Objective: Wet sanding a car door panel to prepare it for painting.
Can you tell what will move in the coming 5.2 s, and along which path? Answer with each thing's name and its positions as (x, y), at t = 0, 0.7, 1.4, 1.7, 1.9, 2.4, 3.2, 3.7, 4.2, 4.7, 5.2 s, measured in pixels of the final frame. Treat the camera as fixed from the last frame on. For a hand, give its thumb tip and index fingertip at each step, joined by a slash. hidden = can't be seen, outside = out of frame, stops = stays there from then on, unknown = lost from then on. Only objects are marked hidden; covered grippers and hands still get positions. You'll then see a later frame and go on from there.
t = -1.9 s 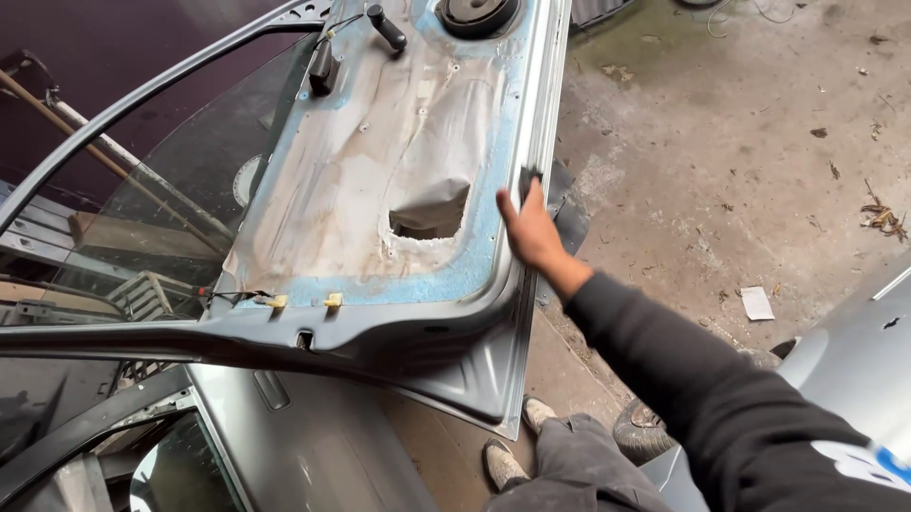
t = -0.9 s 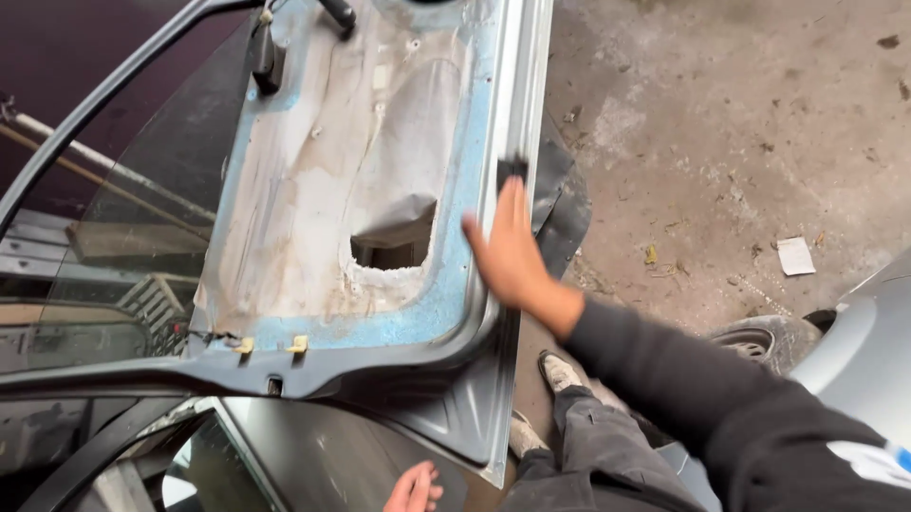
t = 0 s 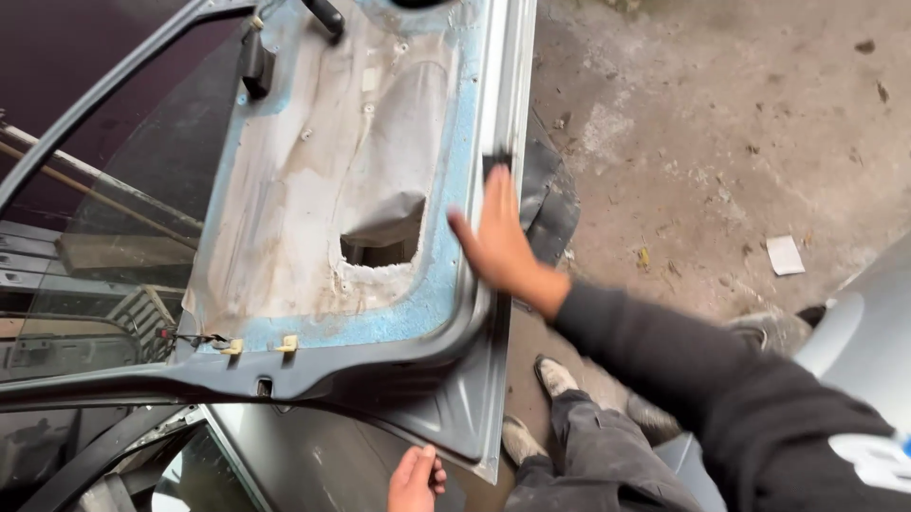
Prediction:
black sandpaper with brown backing: (497, 165) (497, 197) (496, 221) (498, 194) (504, 140) (497, 147) (478, 266) (472, 334) (474, 286) (462, 349) (463, 352)
left hand: (427, 450)/(434, 461) (416, 454)/(425, 464) (419, 462)/(423, 472) (419, 465)/(423, 475) (420, 465)/(424, 475) (423, 468)/(427, 480) (432, 435)/(439, 449) (434, 431)/(441, 445) (437, 430)/(442, 447) (433, 425)/(438, 442) (429, 422)/(438, 432)
right hand: (454, 211)/(493, 169) (449, 258)/(495, 210) (454, 300)/(498, 238) (448, 256)/(496, 209) (454, 180)/(500, 150) (452, 172)/(494, 155) (447, 318)/(486, 272) (440, 392)/(479, 340) (434, 325)/(488, 283) (428, 411)/(472, 352) (433, 406)/(476, 357)

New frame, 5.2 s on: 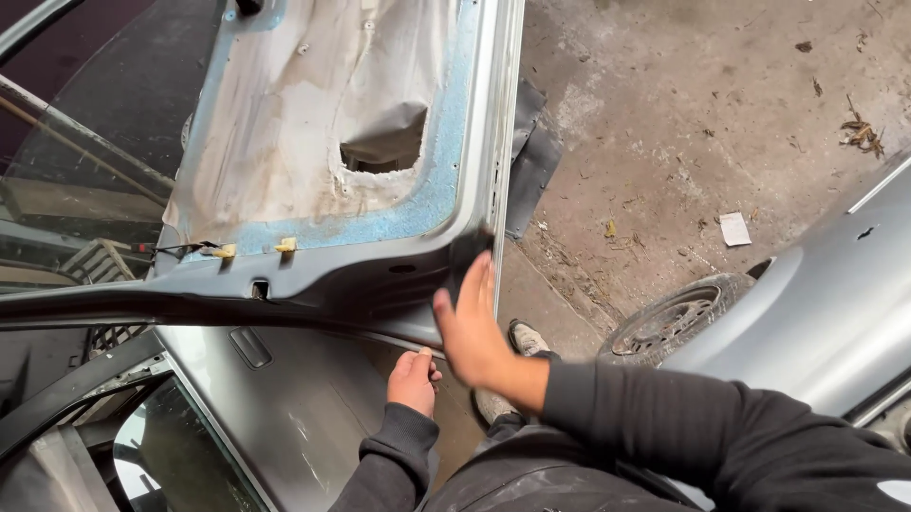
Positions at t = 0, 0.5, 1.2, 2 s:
black sandpaper with brown backing: (471, 249) (489, 170) (478, 240) (475, 222)
right hand: (442, 297)/(481, 260) (452, 186)/(496, 175) (444, 276)/(483, 247) (451, 247)/(483, 222)

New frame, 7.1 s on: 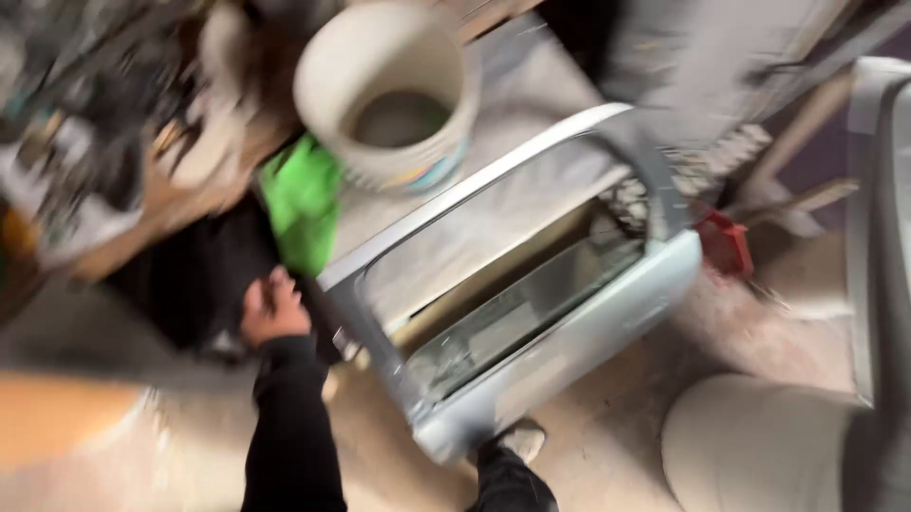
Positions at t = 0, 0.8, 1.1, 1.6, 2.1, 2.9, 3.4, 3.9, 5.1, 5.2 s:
black sandpaper with brown backing: hidden (515, 249) (432, 241) stops
wet green cloth: hidden (402, 158) (402, 158) (439, 187) (399, 180) (444, 181) (390, 164) (394, 160) (389, 149) (392, 158)
left hand: (282, 274)/(282, 277) (307, 282)/(250, 297) (306, 278)/(250, 294) (307, 273)/(251, 285) (310, 268)/(253, 279) (310, 270)/(255, 282) (304, 268)/(251, 281) (306, 270)/(252, 283) (298, 267)/(247, 280) (298, 266)/(247, 279)

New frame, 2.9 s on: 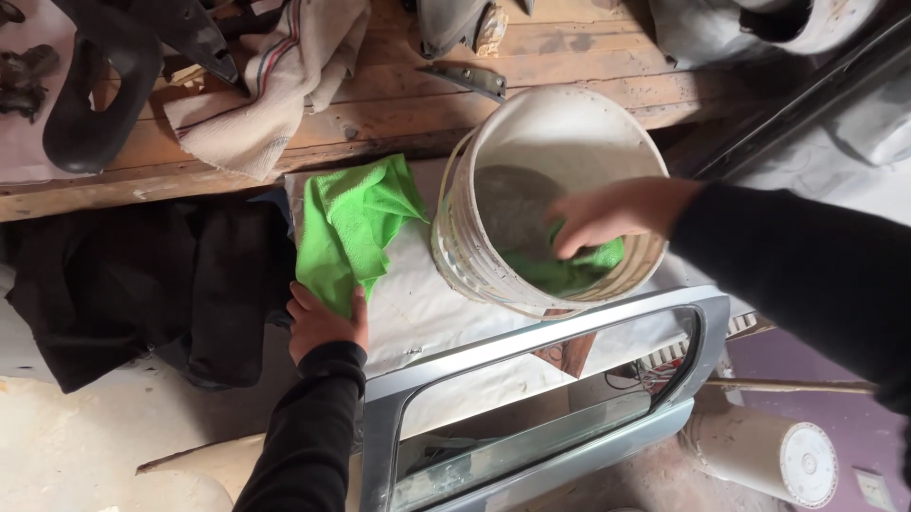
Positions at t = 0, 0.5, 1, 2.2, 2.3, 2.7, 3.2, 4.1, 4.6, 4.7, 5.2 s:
wet green cloth: (572, 260) (504, 213) (521, 217) (532, 211) (526, 218) (559, 241) (520, 191) (549, 215) (524, 195) (521, 189) (512, 204)
right hand: (562, 256)/(550, 232) (521, 239)/(508, 200) (546, 219)/(544, 203) (549, 221)/(530, 165) (528, 217)/(513, 181) (552, 258)/(553, 228) (527, 204)/(519, 186) (559, 241)/(556, 214) (519, 208)/(551, 211) (513, 200)/(547, 201) (519, 253)/(519, 229)

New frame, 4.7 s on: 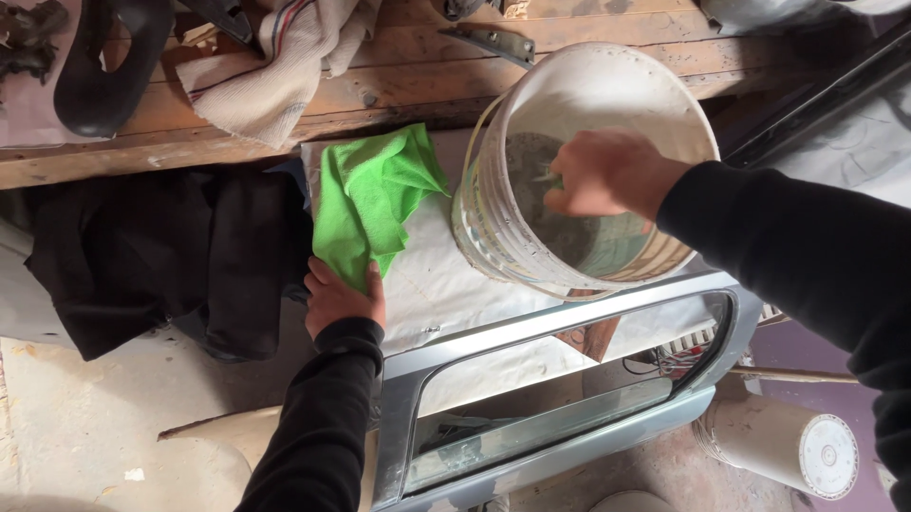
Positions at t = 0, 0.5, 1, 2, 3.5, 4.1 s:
wet green cloth: (555, 182) (543, 198) (533, 211) (580, 184) (565, 236) (607, 210)
right hand: (546, 193)/(580, 196) (546, 249)/(547, 223) (536, 241)/(508, 163) (583, 199)/(582, 180) (558, 220)/(555, 215) (660, 162)/(633, 134)

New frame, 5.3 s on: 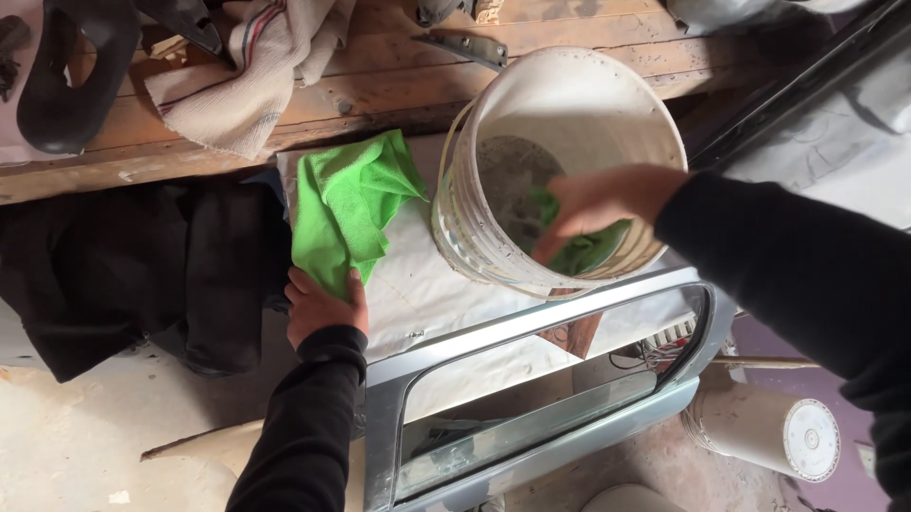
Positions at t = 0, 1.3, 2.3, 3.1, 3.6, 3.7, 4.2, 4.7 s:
wet green cloth: (576, 238) (530, 181) (527, 148) (525, 192) (529, 168) (530, 170) (537, 157) (550, 146)
left hand: (357, 275)/(294, 273) (353, 276)/(289, 276) (351, 275)/(286, 273) (346, 275)/(282, 274) (346, 274)/(280, 274) (345, 273)/(279, 273) (342, 273)/(278, 272) (342, 268)/(276, 265)
right hand: (547, 253)/(554, 217) (552, 167)/(524, 161) (505, 149)/(539, 191) (523, 212)/(504, 174) (514, 181)/(539, 194) (512, 180)/(537, 192) (523, 189)/(526, 150) (521, 151)/(545, 176)

